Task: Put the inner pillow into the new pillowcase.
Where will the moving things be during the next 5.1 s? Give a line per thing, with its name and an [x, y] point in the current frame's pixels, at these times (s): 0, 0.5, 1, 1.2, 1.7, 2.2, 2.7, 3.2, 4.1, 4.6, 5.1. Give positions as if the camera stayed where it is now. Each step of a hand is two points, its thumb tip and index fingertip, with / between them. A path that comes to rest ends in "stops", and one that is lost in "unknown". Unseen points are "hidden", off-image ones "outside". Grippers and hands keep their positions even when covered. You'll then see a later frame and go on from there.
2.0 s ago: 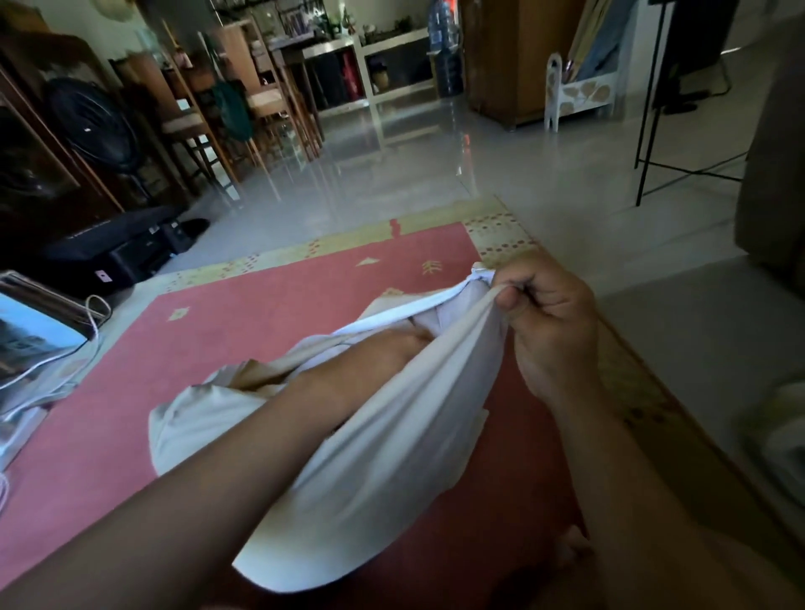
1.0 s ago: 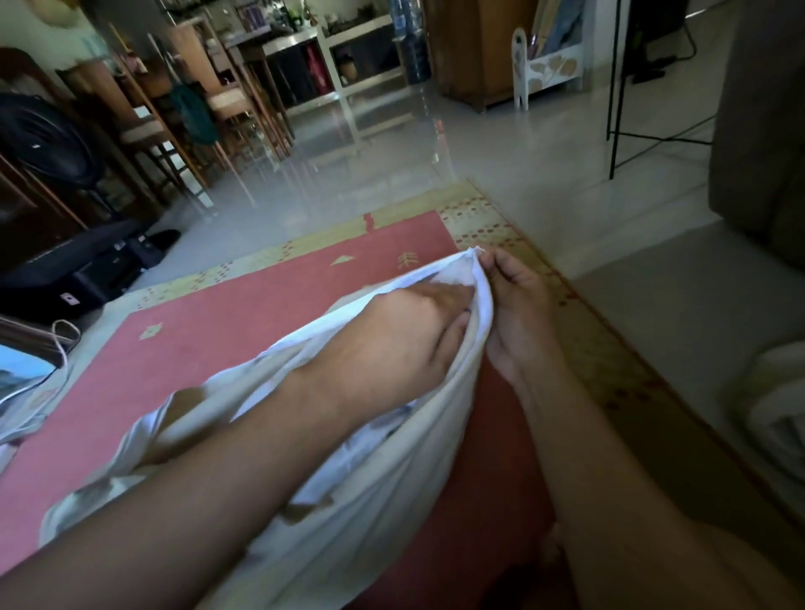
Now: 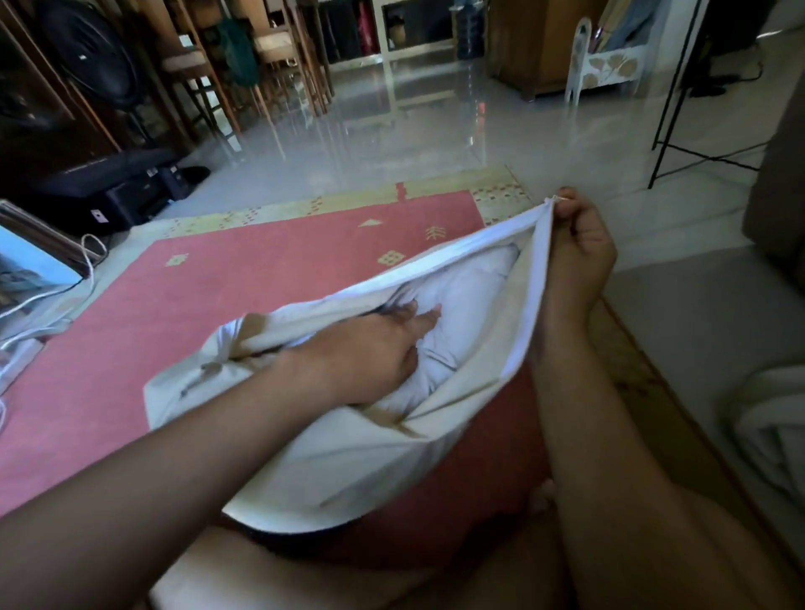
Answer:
cream zippered pillowcase: [358, 434] [359, 415] [360, 393] [342, 396] [344, 432] [325, 389] [322, 376] [333, 383] [368, 398] [378, 397] [401, 378]
white inner pillow: [440, 327] [413, 320] [378, 311] [379, 303] [415, 293] [333, 306] [313, 306] hidden hidden hidden hidden

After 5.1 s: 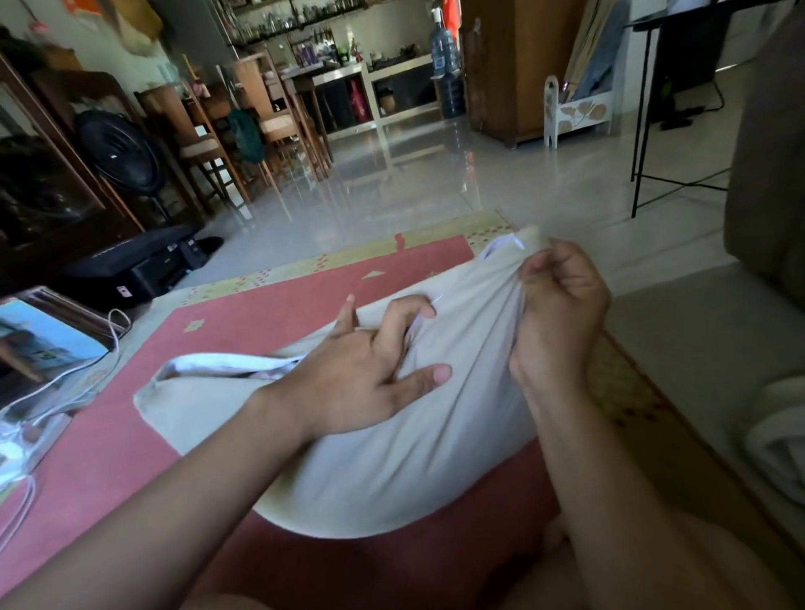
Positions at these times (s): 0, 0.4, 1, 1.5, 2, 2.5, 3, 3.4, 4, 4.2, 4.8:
cream zippered pillowcase: [396, 421] [398, 425] [429, 411] [450, 403] [447, 403] [442, 397] [433, 404] [407, 410] [391, 407] [381, 404] [378, 384]
left hand: [440, 359]/[420, 318] [441, 361]/[419, 330] [546, 254]/[537, 240] [553, 244]/[551, 240] [551, 255]/[557, 243] [530, 236]/[557, 221] [449, 286]/[440, 302] [307, 335]/[325, 333] [188, 350]/[212, 353] [177, 341]/[203, 339] [322, 421]/[304, 414]
right hand: [521, 259]/[520, 257] [514, 262]/[507, 262] [545, 241]/[528, 236] [548, 248]/[551, 237] [552, 247]/[550, 239] [548, 247]/[545, 249] [624, 259]/[629, 246] [533, 244]/[542, 208] [420, 293]/[428, 293] [432, 283]/[435, 273] [445, 334]/[475, 339]

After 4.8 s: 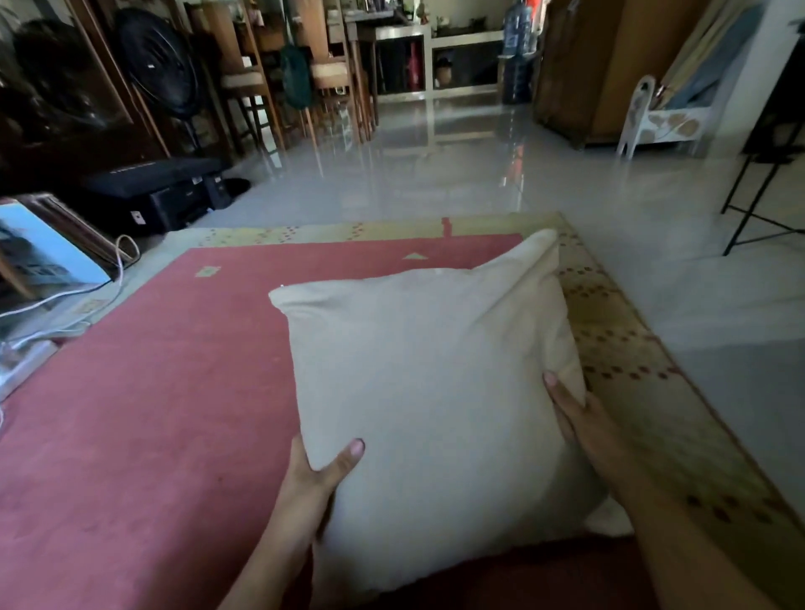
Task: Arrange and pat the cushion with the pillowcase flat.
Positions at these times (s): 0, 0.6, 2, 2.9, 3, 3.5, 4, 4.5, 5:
cream zippered pillowcase: [440, 409] [437, 438] [413, 440] [428, 447] [428, 445] [433, 449] [441, 444] [452, 450] [440, 445]
left hand: [369, 449]/[338, 423] [356, 421]/[329, 411] [433, 419]/[424, 394] [404, 516]/[357, 412] [385, 544]/[338, 424] [302, 526]/[323, 435] [384, 412]/[369, 385] [422, 340]/[406, 333] [420, 336]/[423, 338]
right hand: [547, 368]/[559, 373] [552, 426]/[553, 440] [348, 353]/[348, 354] [464, 541]/[537, 422] [493, 566]/[560, 435] [580, 548]/[573, 465] [542, 396]/[549, 387] [484, 349]/[488, 344] [429, 336]/[435, 337]

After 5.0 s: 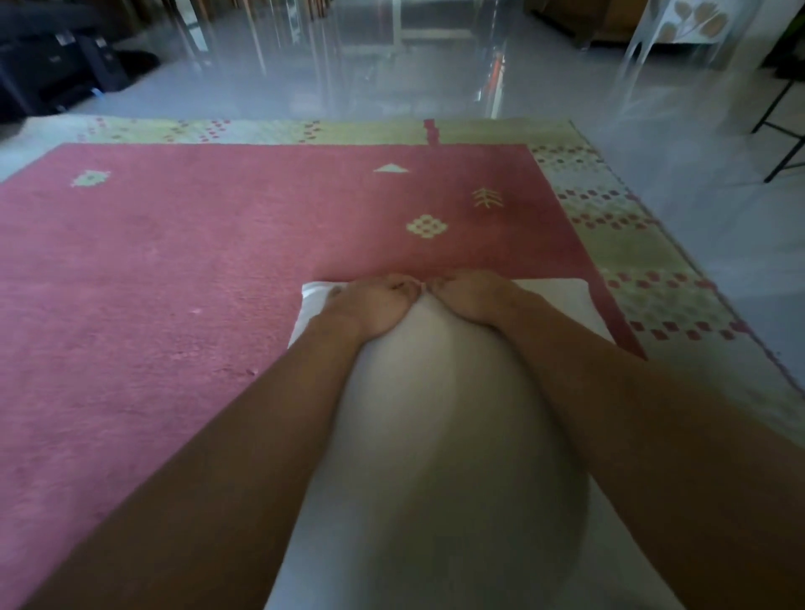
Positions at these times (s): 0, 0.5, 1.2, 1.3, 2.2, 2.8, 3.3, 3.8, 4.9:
cream zippered pillowcase: [447, 434] [455, 459] [467, 510] [471, 519] [465, 478] [457, 471] [460, 429] [461, 432] [472, 490]
left hand: [419, 281]/[419, 283] [404, 353]/[397, 307] outside/[342, 459] outside/[426, 451] outside/[315, 498] [435, 406]/[410, 338] [421, 278]/[407, 271] [439, 316]/[411, 283] outside/[283, 470]
right hand: [431, 280]/[435, 280] [428, 361]/[428, 313] outside/[611, 436] outside/[525, 423] [700, 556]/[642, 454] [496, 443]/[507, 365] [451, 280]/[458, 275] [497, 344]/[490, 311] outside/[550, 420]

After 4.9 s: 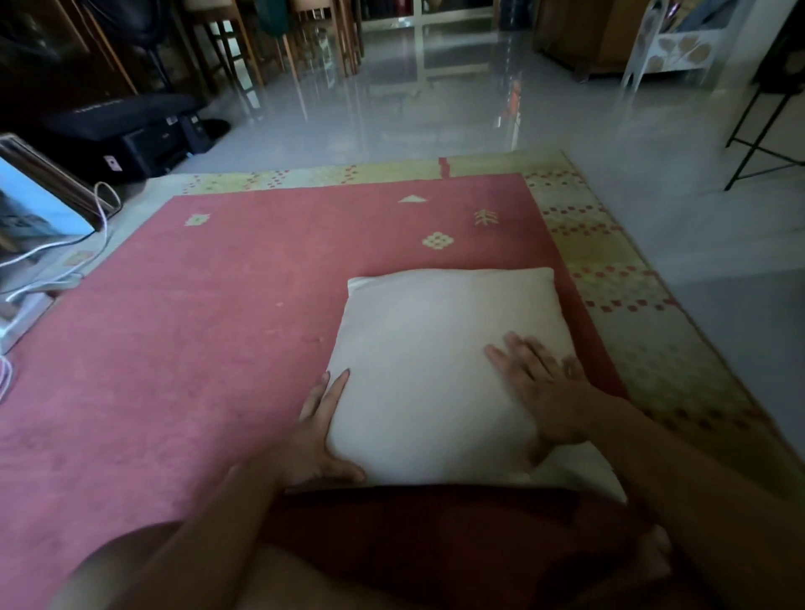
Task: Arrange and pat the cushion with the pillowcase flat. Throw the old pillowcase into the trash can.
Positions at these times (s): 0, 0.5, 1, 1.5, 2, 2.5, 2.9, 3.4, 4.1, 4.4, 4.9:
cream zippered pillowcase: [447, 375] [446, 371] [449, 370] [450, 375] [446, 377] [522, 272] stops
crumpled off-white patterned pillowcase: outside outside outside outside outside outside outside [790, 316] [677, 320] [672, 326] [675, 316]
left hand: [369, 482]/[346, 372] [430, 469]/[405, 375] [389, 471]/[347, 370] [363, 397]/[344, 401] [378, 390]/[372, 355] [508, 405]/[499, 350] outside/[763, 362] [632, 283]/[603, 262] [610, 294]/[591, 277] [607, 305]/[591, 280] [664, 217]/[646, 204]
right hand: [522, 468]/[495, 343] [480, 468]/[490, 349] [573, 471]/[565, 436] [538, 404]/[542, 399] [530, 390]/[517, 341] [785, 431]/[756, 395] outside outside [662, 291]/[673, 287] [657, 305]/[668, 289] [689, 231]/[686, 226]

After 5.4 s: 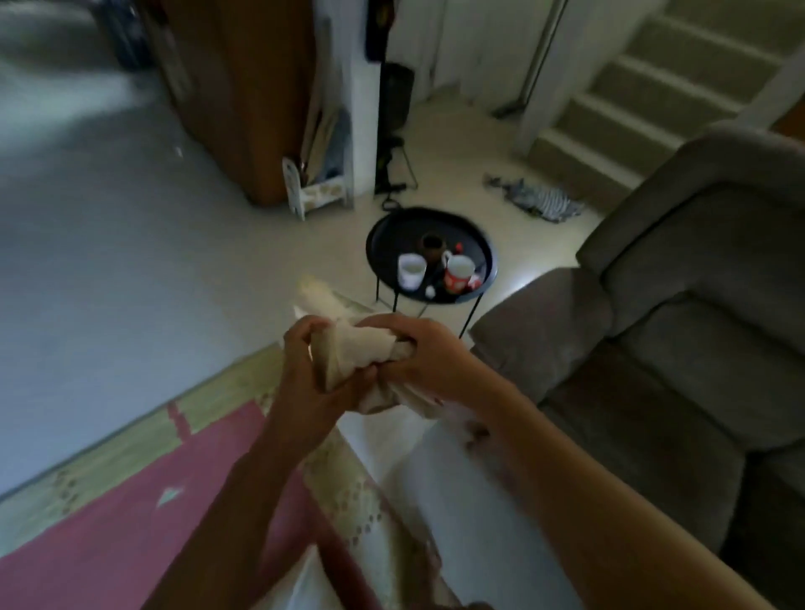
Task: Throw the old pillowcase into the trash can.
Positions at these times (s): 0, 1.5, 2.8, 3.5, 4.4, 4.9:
crumpled off-white patterned pillowcase: [358, 352] outside outside outside [382, 56] [378, 90]
left hand: [374, 368]/[328, 314] outside outside outside [402, 63]/[396, 70] [400, 72]/[396, 76]
right hand: [376, 365]/[360, 323] outside outside outside [386, 41]/[380, 38] [386, 77]/[378, 76]

